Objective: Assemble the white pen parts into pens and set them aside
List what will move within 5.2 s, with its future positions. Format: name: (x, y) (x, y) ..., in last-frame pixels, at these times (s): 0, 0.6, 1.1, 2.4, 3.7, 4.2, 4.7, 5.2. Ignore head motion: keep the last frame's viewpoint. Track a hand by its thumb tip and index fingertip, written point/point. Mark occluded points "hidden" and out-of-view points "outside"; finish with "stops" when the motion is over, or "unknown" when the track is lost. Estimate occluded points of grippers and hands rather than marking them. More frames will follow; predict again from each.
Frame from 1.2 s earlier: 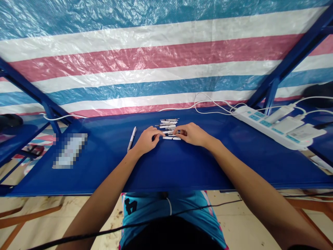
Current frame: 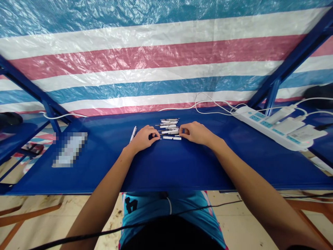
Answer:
left hand: (159, 138)/(159, 140) (156, 133)/(157, 135) (164, 133)/(163, 135) (164, 134)/(166, 136) (166, 134)/(167, 136) stops
right hand: (180, 135)/(180, 137) (183, 135)/(181, 137) (175, 133)/(175, 135) (171, 133)/(171, 135) (168, 136)/(167, 136) (167, 134)/(170, 137) (167, 132)/(172, 138) (168, 133)/(173, 141)

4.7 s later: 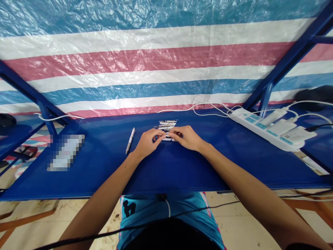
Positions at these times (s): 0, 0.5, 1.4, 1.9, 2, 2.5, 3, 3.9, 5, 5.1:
white pen barrel: (170, 140) (170, 140) (170, 140) (168, 144) (167, 144) (161, 134) (162, 133) (163, 135) (159, 129) (159, 129)
left hand: (165, 135)/(166, 136) (166, 135)/(165, 138) (164, 136)/(169, 137) (169, 144)/(170, 144) (168, 144)/(171, 142) (160, 132)/(163, 132) (161, 133)/(164, 133) (163, 136)/(166, 135) (159, 131)/(162, 130) (159, 131)/(161, 129)
right hand: (166, 134)/(171, 140) (166, 134)/(171, 142) (175, 125)/(175, 129) (172, 127)/(173, 129) (172, 127)/(173, 129) (174, 127)/(173, 126) (171, 132)/(170, 132) (166, 135)/(170, 138) (175, 129)/(175, 132) (175, 130)/(175, 132)

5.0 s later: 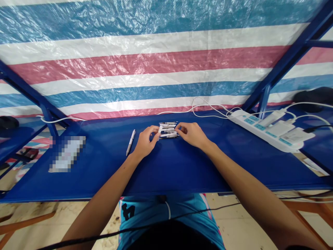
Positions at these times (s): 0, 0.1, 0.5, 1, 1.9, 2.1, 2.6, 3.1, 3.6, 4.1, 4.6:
thin black ink refill: hidden hidden (166, 138) (166, 138) (166, 138) (166, 138) (166, 138) (166, 141) stops
right hand: (175, 130)/(175, 133) (175, 132)/(174, 134) (175, 135)/(175, 140) (175, 138)/(175, 144) (176, 137)/(174, 141) (175, 137)/(173, 141) (175, 137)/(173, 140) (175, 138)/(174, 142) (173, 141)/(172, 143) (174, 143)/(173, 144) (176, 141)/(174, 143)

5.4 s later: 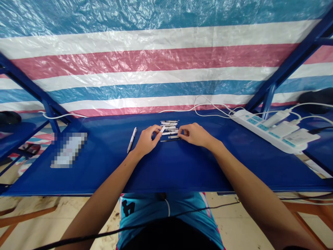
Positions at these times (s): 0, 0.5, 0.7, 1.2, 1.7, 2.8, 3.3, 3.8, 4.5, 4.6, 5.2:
thin black ink refill: (169, 141) (169, 141) (169, 141) (169, 141) (169, 141) (169, 142) (169, 143) (171, 144) (174, 129) (174, 129) (171, 130)
right hand: (179, 135)/(178, 138) (179, 134)/(177, 136) (179, 134)/(176, 137) (177, 136)/(176, 139) (176, 140)/(173, 141) (176, 142)/(174, 143) (178, 143)/(175, 145) (178, 147)/(178, 149) (181, 136)/(180, 136) (181, 135)/(180, 136) (178, 134)/(177, 134)

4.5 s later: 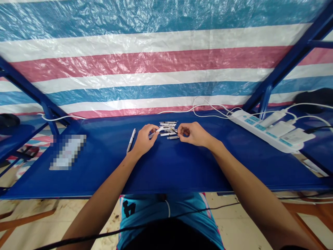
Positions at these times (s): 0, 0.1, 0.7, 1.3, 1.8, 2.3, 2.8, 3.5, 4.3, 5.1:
white pen barrel: (158, 131) (158, 131) (158, 132) (162, 136) stops
gray pen grip with tip: (173, 138) (173, 138) (173, 138) (173, 138) (173, 138) (173, 138) (173, 138) (173, 138) (175, 144) (176, 145)
left hand: (157, 131)/(159, 131) (158, 131)/(159, 131) (158, 132)/(161, 131) (162, 136)/(165, 136) stops
right hand: (180, 136)/(179, 137) (180, 136)/(179, 137) (178, 135)/(176, 135) (170, 136)/(168, 137) (172, 133)/(172, 134) (169, 133)/(171, 137) (177, 134)/(172, 135) (175, 139)/(170, 138) (177, 138)/(171, 138) (173, 147)/(177, 146)

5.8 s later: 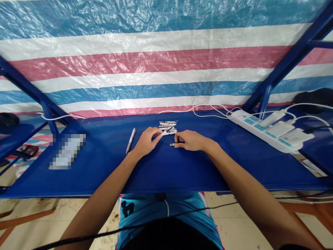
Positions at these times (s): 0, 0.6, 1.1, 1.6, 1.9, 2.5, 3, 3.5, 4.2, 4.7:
gray pen grip with tip: (175, 145) (174, 143) (173, 139) (173, 135) (173, 134) (174, 135) stops
right hand: (173, 146)/(175, 145) (174, 146)/(177, 145) (171, 139)/(173, 139) (171, 138)/(172, 138) (170, 138)/(172, 139) (170, 138)/(172, 139) (174, 133)/(173, 134) (175, 127)/(175, 128) (178, 122)/(175, 123) (179, 122)/(175, 122)

